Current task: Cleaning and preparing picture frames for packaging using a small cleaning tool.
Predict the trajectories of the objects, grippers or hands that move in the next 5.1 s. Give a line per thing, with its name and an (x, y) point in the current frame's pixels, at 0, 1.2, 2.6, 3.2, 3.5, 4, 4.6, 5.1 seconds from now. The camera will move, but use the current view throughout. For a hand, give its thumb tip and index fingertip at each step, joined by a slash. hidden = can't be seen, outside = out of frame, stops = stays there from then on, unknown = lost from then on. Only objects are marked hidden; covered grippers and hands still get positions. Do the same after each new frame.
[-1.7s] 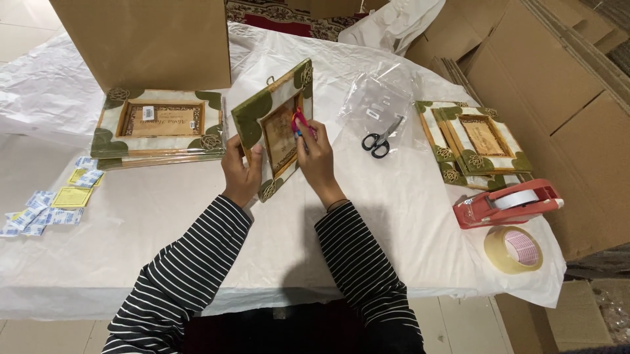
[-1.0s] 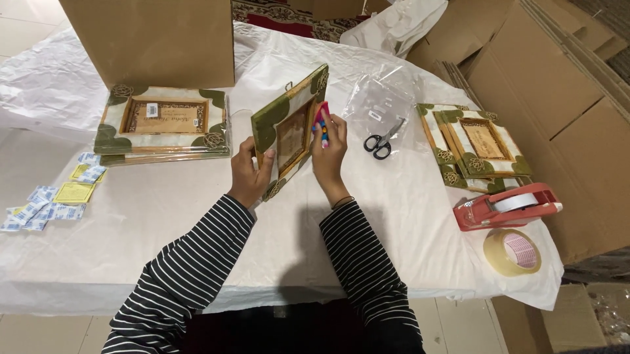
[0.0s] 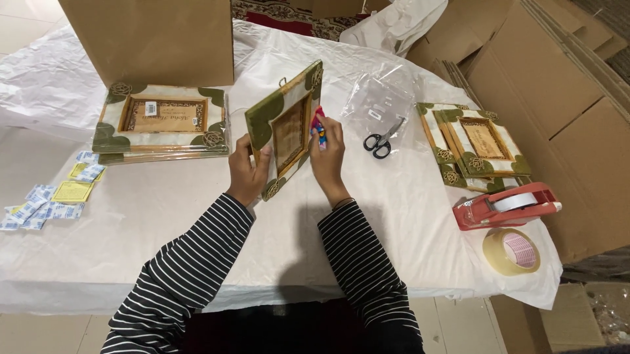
small multicolored cleaning cloth: (319, 127) (305, 128) (284, 144) (289, 145) (293, 145) (285, 153) (282, 159) (273, 161)
right hand: (315, 131)/(318, 114) (307, 137)/(304, 125) (283, 150)/(278, 140) (285, 148)/(284, 139) (290, 148)/(289, 138) (280, 157)/(278, 148) (275, 161)/(275, 153) (270, 167)/(269, 160)

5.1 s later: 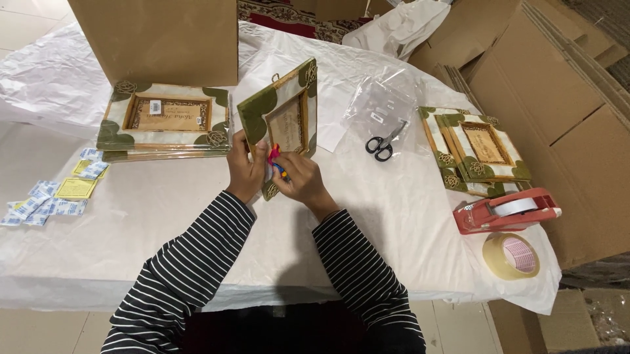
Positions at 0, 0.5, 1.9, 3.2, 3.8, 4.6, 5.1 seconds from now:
small multicolored cleaning cloth: (277, 161) (272, 168) (273, 170) (302, 147) (306, 145) (316, 140) (321, 138)
right hand: (274, 167)/(273, 161) (266, 172)/(265, 166) (267, 172)/(267, 170) (299, 147)/(299, 143) (301, 144)/(303, 140) (313, 137)/(315, 133) (319, 137)/(320, 132)

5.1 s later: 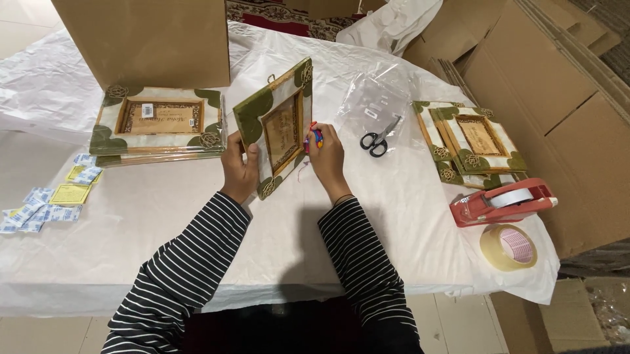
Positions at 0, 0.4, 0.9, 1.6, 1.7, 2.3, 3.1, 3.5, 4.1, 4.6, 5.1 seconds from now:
small multicolored cleaning cloth: (314, 136) (312, 134) (311, 137) (314, 144) (313, 144) (311, 145) (311, 143) (308, 145) (304, 153) (301, 158) (298, 162)
right hand: (312, 134)/(313, 129) (308, 134)/(309, 128) (307, 139)/(306, 130) (312, 143)/(312, 136) (311, 144)/(311, 137) (308, 147)/(309, 137) (311, 148)/(316, 132) (305, 151)/(309, 139) (302, 154)/(305, 147) (300, 153)/(302, 153) (296, 159)/(299, 158)

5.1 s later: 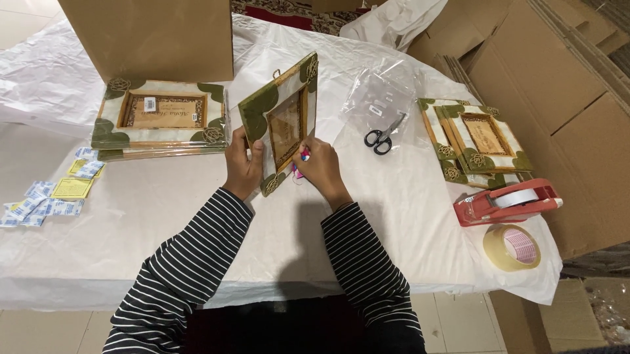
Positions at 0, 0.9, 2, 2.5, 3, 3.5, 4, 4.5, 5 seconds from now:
small multicolored cleaning cloth: (301, 158) (304, 153) (300, 154) (301, 152) (299, 158) (295, 157) (296, 158) (295, 158) (288, 169)
right hand: (299, 156)/(302, 155) (299, 150)/(301, 148) (296, 157)/(298, 154) (298, 155)/(297, 150) (294, 157)/(295, 155) (291, 156)/(289, 154) (294, 156)/(294, 155) (291, 156)/(291, 155) (280, 167)/(280, 164)

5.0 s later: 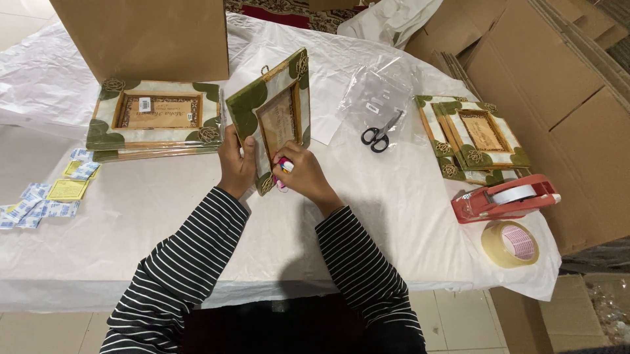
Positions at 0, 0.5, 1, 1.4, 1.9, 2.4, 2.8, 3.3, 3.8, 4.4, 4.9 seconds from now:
small multicolored cleaning cloth: (283, 168) (283, 170) (282, 173) (282, 174) (282, 177) (285, 177) (282, 181) (285, 183) (280, 189) (282, 190) (291, 180)
right hand: (276, 166)/(276, 163) (275, 168)/(275, 165) (274, 172)/(275, 166) (276, 173)/(276, 167) (275, 171)/(277, 167) (280, 169)/(283, 166) (273, 176)/(277, 171) (274, 177)/(278, 171) (269, 183)/(273, 176) (273, 182)/(276, 176) (283, 171)/(285, 166)

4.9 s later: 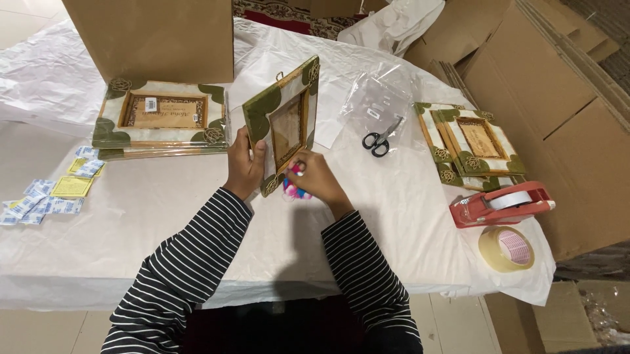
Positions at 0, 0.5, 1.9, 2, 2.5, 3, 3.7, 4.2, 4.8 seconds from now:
small multicolored cleaning cloth: (294, 182) (297, 180) (305, 163) (306, 162) (308, 158) (307, 161) (313, 147) (312, 149) (312, 152)
right hand: (287, 173)/(289, 168) (291, 168)/(292, 164) (305, 159)/(303, 149) (308, 158)/(307, 148) (308, 152)/(307, 147) (309, 153)/(309, 146) (303, 150)/(314, 135) (302, 153)/(315, 137) (300, 153)/(313, 141)

